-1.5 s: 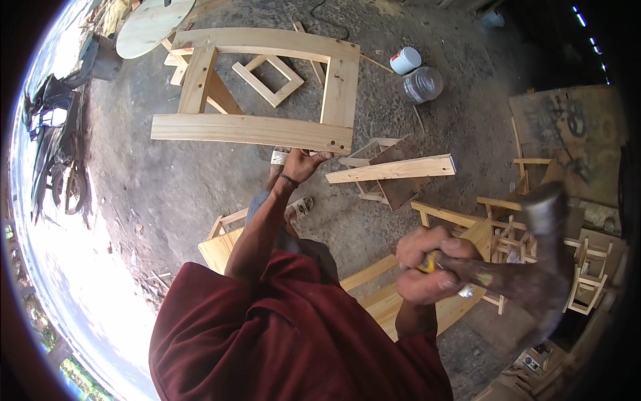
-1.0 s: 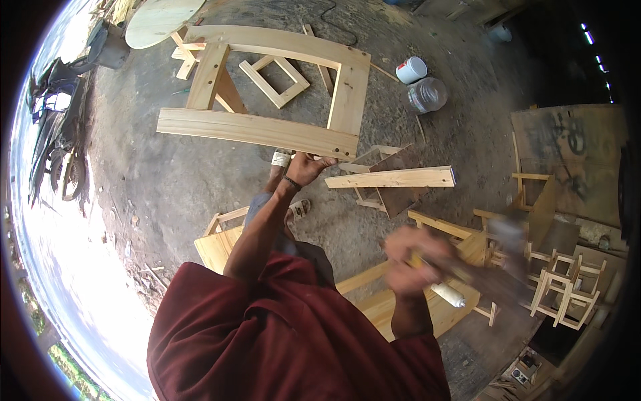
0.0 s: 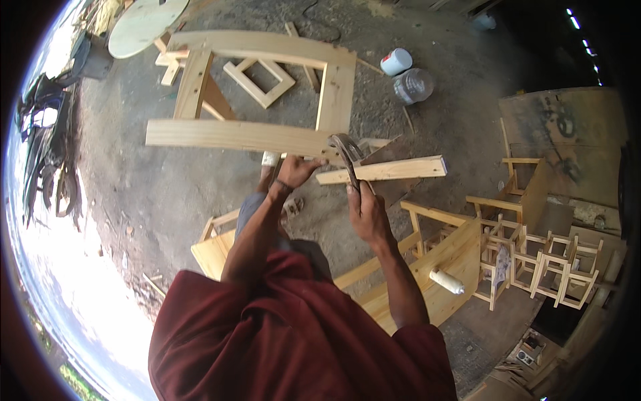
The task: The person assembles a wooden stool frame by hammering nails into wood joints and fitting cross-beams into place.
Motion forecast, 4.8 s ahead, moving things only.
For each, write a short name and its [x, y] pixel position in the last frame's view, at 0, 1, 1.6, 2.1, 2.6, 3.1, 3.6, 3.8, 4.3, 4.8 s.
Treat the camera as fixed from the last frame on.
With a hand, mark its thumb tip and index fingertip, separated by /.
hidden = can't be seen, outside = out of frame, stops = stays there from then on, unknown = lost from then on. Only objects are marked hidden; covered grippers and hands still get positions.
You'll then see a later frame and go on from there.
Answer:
claw hammer: [351, 172] [378, 187] [363, 177] [345, 159] [359, 198] [292, 129] [188, 124] [242, 98] [374, 218] [388, 203]
wooden stool frame: [256, 92] [258, 97] [261, 96] [258, 92] [289, 73] [227, 80] [188, 59] [193, 59] [166, 58] [162, 60]
left hand: [325, 161]/[321, 146] [325, 168]/[321, 151] [317, 165]/[310, 149] [237, 112]/[215, 118] [233, 54]/[237, 57] [209, 20]/[212, 22] [130, 105]/[100, 112] [148, 113]/[125, 119] [112, 114]/[103, 116] [108, 107]/[101, 108]
right hand: [355, 194]/[354, 190] [353, 202]/[355, 195] [345, 180]/[355, 185] [326, 137]/[333, 128] [358, 170]/[366, 165] [282, 121]/[291, 115] [187, 117]/[203, 103] [218, 118]/[230, 112] [364, 226]/[369, 226] [379, 197]/[393, 192]

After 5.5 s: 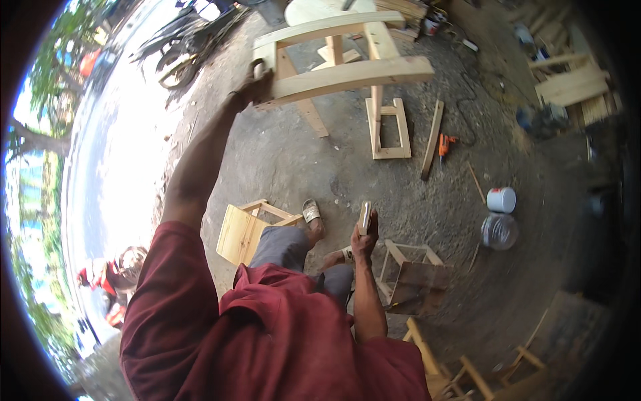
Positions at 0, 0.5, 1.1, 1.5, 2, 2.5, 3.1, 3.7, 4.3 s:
wooden stool frame: [330, 60] [328, 57] [325, 47] [330, 46] [333, 44] [330, 48] [322, 52] [319, 57] [316, 62]
tapered wooden leg plank: [365, 219] [335, 177] [306, 141] [304, 122] [303, 120] [303, 122] [299, 128] [297, 134] [298, 137]
left hand: [274, 71]/[265, 63] [287, 66]/[272, 56] [290, 57]/[278, 49] [291, 54]/[278, 48] [294, 51]/[280, 45] [290, 55]/[277, 49] [283, 64]/[271, 56] [280, 70]/[269, 60] [277, 78]/[268, 69]
right hand: [354, 227]/[373, 213] [317, 182]/[345, 164] [304, 140]/[307, 132] [301, 120]/[304, 112] [300, 116]/[301, 110] [297, 118]/[299, 112] [294, 124]/[296, 118] [293, 129]/[297, 122] [291, 134]/[294, 126]

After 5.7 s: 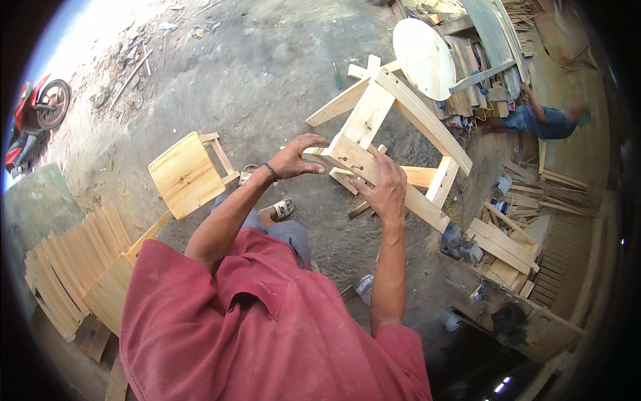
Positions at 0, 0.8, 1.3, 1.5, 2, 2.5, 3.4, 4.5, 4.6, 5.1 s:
tapered wooden leg plank: [317, 156] [309, 151] [306, 150] [306, 151] [306, 149] [305, 146] [319, 145] stops
left hand: [323, 173]/[326, 144] [334, 164]/[340, 152] [334, 164]/[339, 151] [333, 164]/[339, 151] [339, 168]/[344, 149] [337, 159]/[343, 142] [359, 169]/[365, 157] [357, 166]/[363, 151] stops
right hand: [354, 182]/[377, 153] [350, 171]/[374, 151] [349, 173]/[373, 152] [349, 171]/[373, 151] [347, 169]/[371, 149] [345, 163]/[370, 143] [364, 175]/[389, 157] [365, 175]/[391, 156] [366, 174]/[393, 155] [370, 171]/[396, 154]

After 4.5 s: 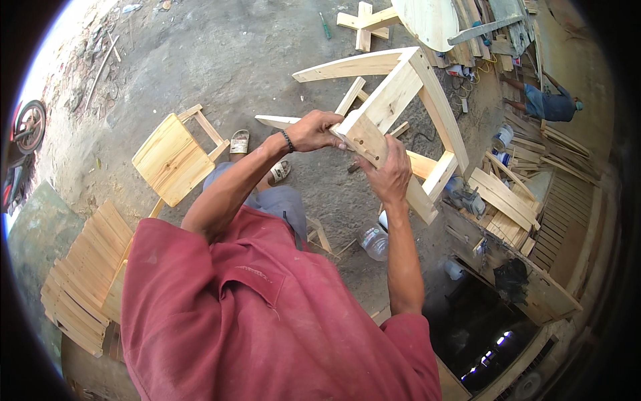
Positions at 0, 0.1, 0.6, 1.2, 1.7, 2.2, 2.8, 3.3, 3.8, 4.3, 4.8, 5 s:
wooden stool frame: [405, 125] [404, 126] [405, 124] [404, 123] [404, 120] [403, 120] [405, 119] [407, 119] [410, 139] [403, 145] [374, 90] [360, 75]
tapered wooden leg plank: [293, 123] [293, 123] [298, 120] [300, 114] [304, 112] [303, 111] [309, 112] [324, 116] [336, 135] [324, 145] [296, 120] [292, 113]
left hand: [345, 150]/[353, 129] [347, 149]/[353, 129] [350, 146]/[357, 126] [349, 148]/[355, 126] [347, 146]/[354, 128] [348, 146]/[356, 127] [338, 138]/[347, 118] [337, 127]/[346, 101] [383, 93]/[361, 64] [369, 82]/[348, 70] [340, 56]/[348, 42] [336, 36]/[340, 32]
right hand: [355, 159]/[387, 136] [357, 158]/[389, 135] [361, 153]/[392, 132] [358, 154]/[387, 132] [357, 151]/[385, 131] [357, 151]/[385, 131] [356, 149]/[385, 131] [354, 148]/[383, 131] [347, 147]/[375, 129] [347, 149]/[381, 136] [277, 257]/[278, 271] [271, 257]/[275, 273]

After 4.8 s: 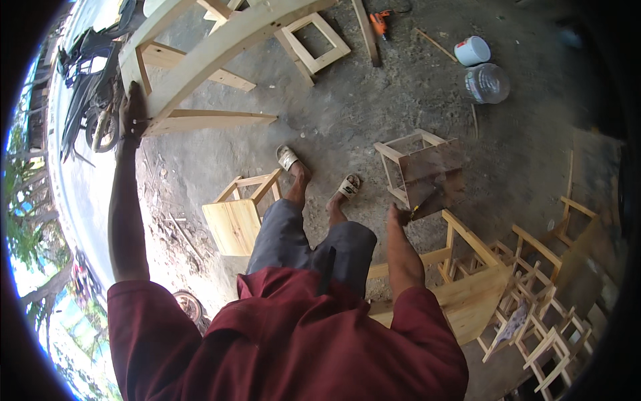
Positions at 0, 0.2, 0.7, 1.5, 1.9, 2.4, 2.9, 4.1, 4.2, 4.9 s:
claw hammer: [423, 203] [423, 203] [425, 201] [169, 151] [186, 114] [193, 125] [197, 124] [195, 129] stops
wooden stool frame: [190, 45] [173, 61] [203, 40] [195, 41] [184, 46] [174, 54] [168, 61] [194, 43] [196, 40] [188, 48]
tapered wooden leg plank: [205, 120] [202, 121] [193, 130] [191, 139] [188, 139] [182, 142] [178, 143] [193, 137] [195, 135] [189, 141]
left hand: [138, 92]/[136, 81] [119, 101]/[125, 92] [137, 83]/[144, 89] [153, 80]/[163, 87] [149, 81]/[160, 89] [172, 140]/[175, 121] [172, 135]/[171, 123] [139, 85]/[148, 88] [146, 80]/[151, 84] [144, 86]/[152, 83]
right hand: [392, 201]/[411, 212] [398, 205]/[418, 214] [422, 195]/[416, 200] [189, 185]/[203, 181] [201, 146]/[218, 150] [205, 152]/[224, 149] [210, 151]/[228, 150] [206, 154]/[225, 150] [209, 154]/[227, 150] [205, 160]/[223, 161]

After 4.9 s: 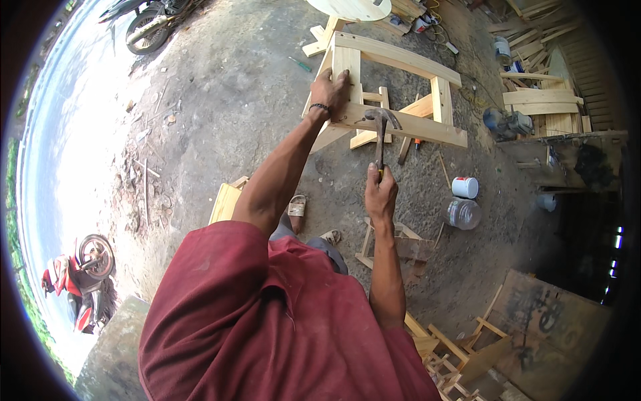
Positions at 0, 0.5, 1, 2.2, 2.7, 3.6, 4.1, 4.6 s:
claw hammer: [381, 147] [362, 148] [445, 178] [372, 134] [383, 140] [414, 183] [400, 185] [393, 181]
left hand: [345, 73]/[337, 73] [345, 73]/[339, 74] [347, 73]/[340, 74] [342, 77]/[340, 79] [340, 80]/[340, 83] [348, 134]/[334, 96] [347, 138]/[342, 126] [341, 144]/[343, 132]
right hand: [371, 167]/[373, 175] [356, 171]/[361, 181] [392, 189]/[386, 187] [366, 166]/[369, 171] [364, 171]/[369, 174] [397, 203]/[394, 208] [393, 205]/[394, 210] [389, 200]/[390, 203]

